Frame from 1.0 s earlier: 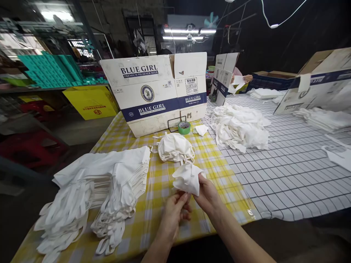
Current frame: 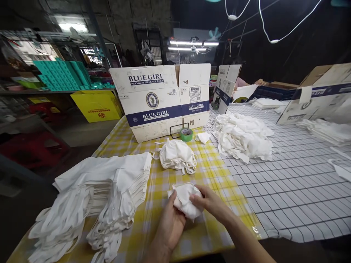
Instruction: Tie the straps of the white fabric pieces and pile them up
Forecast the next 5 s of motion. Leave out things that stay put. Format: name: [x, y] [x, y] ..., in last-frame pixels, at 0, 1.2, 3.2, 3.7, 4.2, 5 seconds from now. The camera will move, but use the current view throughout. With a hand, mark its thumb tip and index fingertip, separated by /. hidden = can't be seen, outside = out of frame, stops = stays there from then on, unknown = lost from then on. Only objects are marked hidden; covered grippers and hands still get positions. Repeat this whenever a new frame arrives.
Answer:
small folded white fabric piece: [186, 200] [192, 190] [201, 134] [201, 135] [203, 136] [203, 136]
left hand: [179, 190]/[185, 186] [191, 188]/[194, 180] unknown
right hand: [193, 195]/[189, 192] [195, 176]/[190, 172] [203, 141]/[198, 136] [202, 141]/[200, 136] [194, 144]/[192, 143] [185, 131]/[182, 132]

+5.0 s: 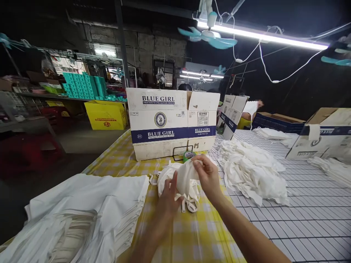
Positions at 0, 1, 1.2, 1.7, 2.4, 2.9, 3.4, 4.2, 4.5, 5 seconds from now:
white camisole top with straps: [186, 179] outside [194, 262] outside outside outside outside outside outside outside
left hand: [181, 193]/[177, 174] [157, 249]/[167, 228] [155, 243]/[161, 239] [191, 259]/[189, 262] [173, 261]/[179, 259] [163, 254]/[165, 259] [149, 262]/[152, 247] outside/[163, 238] outside outside
right hand: [196, 161]/[192, 162] outside outside outside/[200, 242] [201, 248]/[200, 249] [218, 260]/[202, 245] outside [208, 262]/outside [212, 251]/[206, 254] outside

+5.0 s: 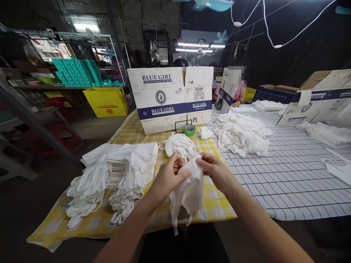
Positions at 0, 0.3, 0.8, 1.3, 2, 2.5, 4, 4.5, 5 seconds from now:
white camisole top with straps: [189, 188] [187, 178] [184, 176] [209, 178] [199, 190] [191, 197] [236, 208] hidden hidden
left hand: [191, 173]/[186, 168] [192, 149]/[184, 157] [150, 141]/[148, 141] [147, 147]/[148, 145] [189, 167]/[190, 173] [196, 173]/[196, 167] [158, 164]/[158, 167] unknown
right hand: [198, 160]/[198, 164] [193, 163]/[189, 159] [225, 175]/[228, 180] unknown

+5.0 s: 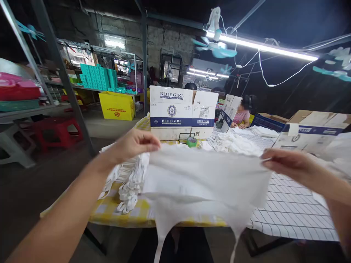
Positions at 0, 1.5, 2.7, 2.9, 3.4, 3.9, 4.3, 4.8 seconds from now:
white camisole top with straps: [204, 184] [194, 183] [194, 173] [194, 173] [194, 173] [195, 176] [194, 176] [203, 169]
left hand: [157, 151]/[157, 150] [171, 175]/[169, 176] [184, 170]/[188, 168] [193, 167]/[196, 166] [201, 172]/[205, 167] [206, 184]/[209, 176] [206, 185]/[209, 176] [232, 229]/[241, 211]
right hand: [261, 171]/[260, 171] [217, 180]/[218, 182] [209, 176]/[209, 170] [211, 178]/[211, 172] [219, 230]/[224, 229] [226, 246]/[225, 246] outside outside/[264, 256]

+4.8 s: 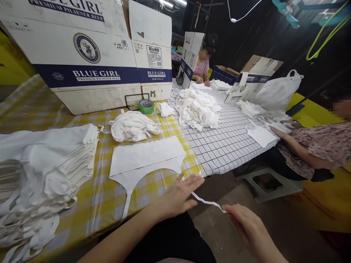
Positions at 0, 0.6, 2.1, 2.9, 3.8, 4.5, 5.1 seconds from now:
left hand: [195, 199]/[203, 178] [209, 204]/[213, 195] [166, 159]/[168, 160] stops
right hand: [232, 218]/[223, 210] [221, 192]/[218, 197] [173, 156]/[173, 156] [170, 155]/[166, 155] [174, 158]/[168, 158] [172, 159]/[167, 159] [174, 163]/[168, 164]

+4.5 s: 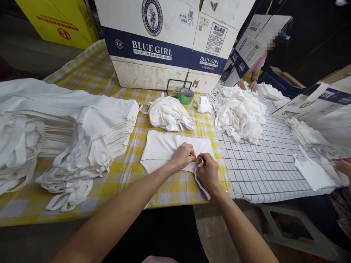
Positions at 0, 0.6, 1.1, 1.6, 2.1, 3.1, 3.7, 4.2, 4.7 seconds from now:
white camisole top with straps: [177, 152] [178, 153] [181, 155] [178, 153] [179, 154] [179, 157] [179, 159] [179, 155] [176, 159]
left hand: [198, 158]/[197, 159] [198, 159]/[198, 160] [157, 151]/[163, 141] [145, 150]/[153, 140] [169, 162]/[174, 148] [186, 182]/[192, 164] [157, 179]/[165, 164] unknown
right hand: [203, 163]/[198, 161] [204, 168]/[198, 167] [213, 145]/[215, 143] [210, 144]/[212, 140] [205, 194]/[208, 195] [187, 222]/[185, 214] [150, 261]/outside outside/[186, 256] [204, 257]/[194, 245]

